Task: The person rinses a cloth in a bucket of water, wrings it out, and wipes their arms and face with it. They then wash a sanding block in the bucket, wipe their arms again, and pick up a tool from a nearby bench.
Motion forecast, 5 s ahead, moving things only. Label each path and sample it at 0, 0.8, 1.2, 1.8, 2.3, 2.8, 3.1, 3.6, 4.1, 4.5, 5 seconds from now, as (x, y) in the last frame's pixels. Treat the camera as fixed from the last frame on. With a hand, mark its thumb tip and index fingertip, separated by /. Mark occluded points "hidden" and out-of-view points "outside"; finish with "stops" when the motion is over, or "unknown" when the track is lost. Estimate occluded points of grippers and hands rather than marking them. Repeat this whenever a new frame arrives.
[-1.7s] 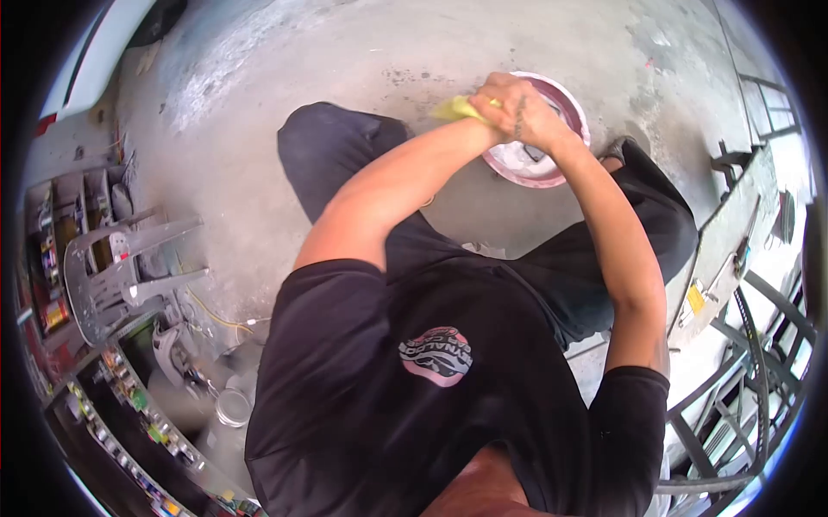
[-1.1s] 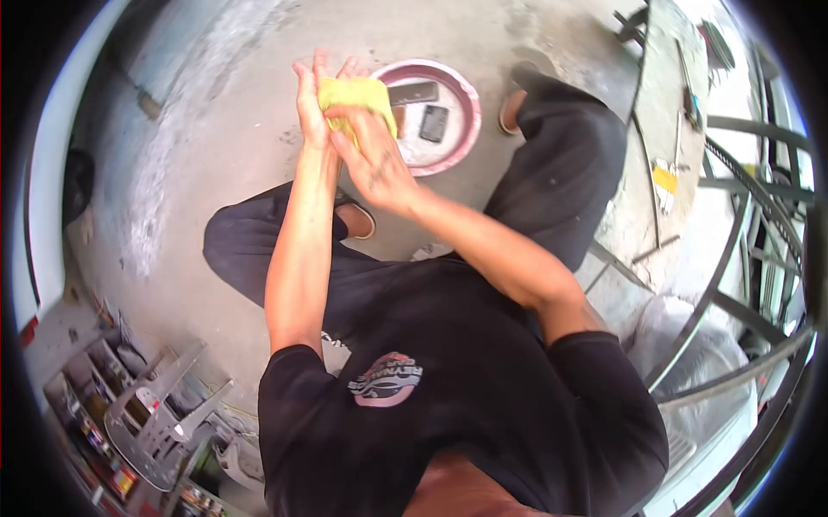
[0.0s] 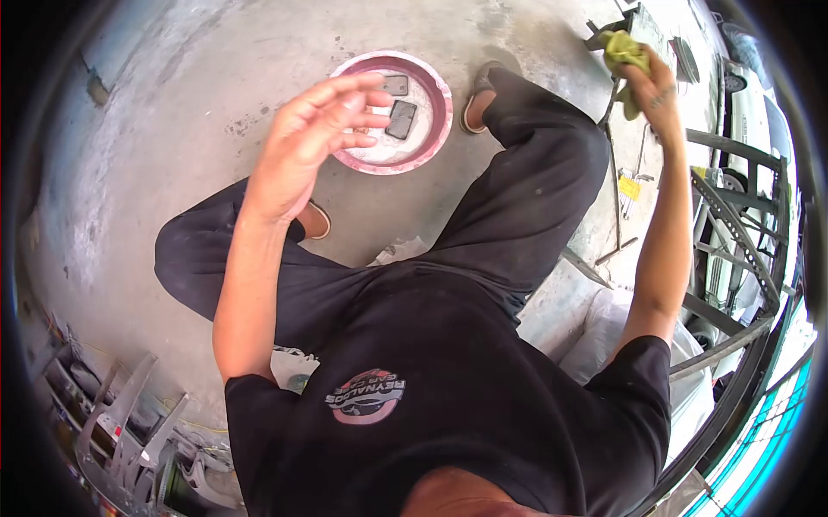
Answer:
yellow cloth: (625, 62) (495, 110) (498, 47) (316, 210) (280, 208) (360, 127) (361, 122) (363, 112) stops
left hand: (354, 94)/(380, 81) (299, 105)/(320, 94) (96, 188)/(99, 168) (116, 266)/(112, 255) (107, 240)/(105, 230) (131, 211)/(128, 196) unknown
right hand: (622, 67)/(619, 47) (508, 123)/(501, 107) (494, 41)/(496, 42) (310, 206)/(300, 197) (269, 213)/(273, 216) (348, 129)/(354, 111) (366, 113)/(356, 81) (488, 26)/(482, 6) (477, 47)/(465, 21) (445, 273)/(436, 265) (426, 251)/(418, 243)

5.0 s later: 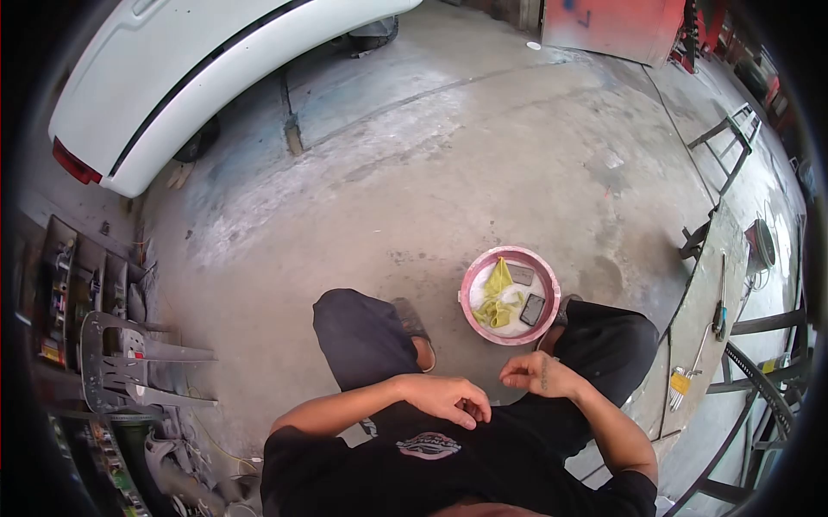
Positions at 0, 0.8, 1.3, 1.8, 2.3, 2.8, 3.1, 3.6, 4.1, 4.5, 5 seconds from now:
left hand: (470, 430)/(477, 425) outside (422, 419)/(414, 415) (458, 403)/(468, 389) (480, 373)/(481, 372) (476, 362)/(477, 360) (487, 368)/(487, 368) (483, 364)/(483, 357) (485, 319)/(488, 299) (453, 307)/(456, 294) (462, 248)/(468, 236)
right hand: (507, 388)/(503, 383) (502, 442)/(493, 436) (449, 474)/(448, 469) (468, 428)/(448, 449) outside/(451, 501) outside/(372, 516) outside (461, 486)/(437, 475) (494, 417)/(488, 400) (504, 392)/(505, 382) (695, 352)/(696, 345)

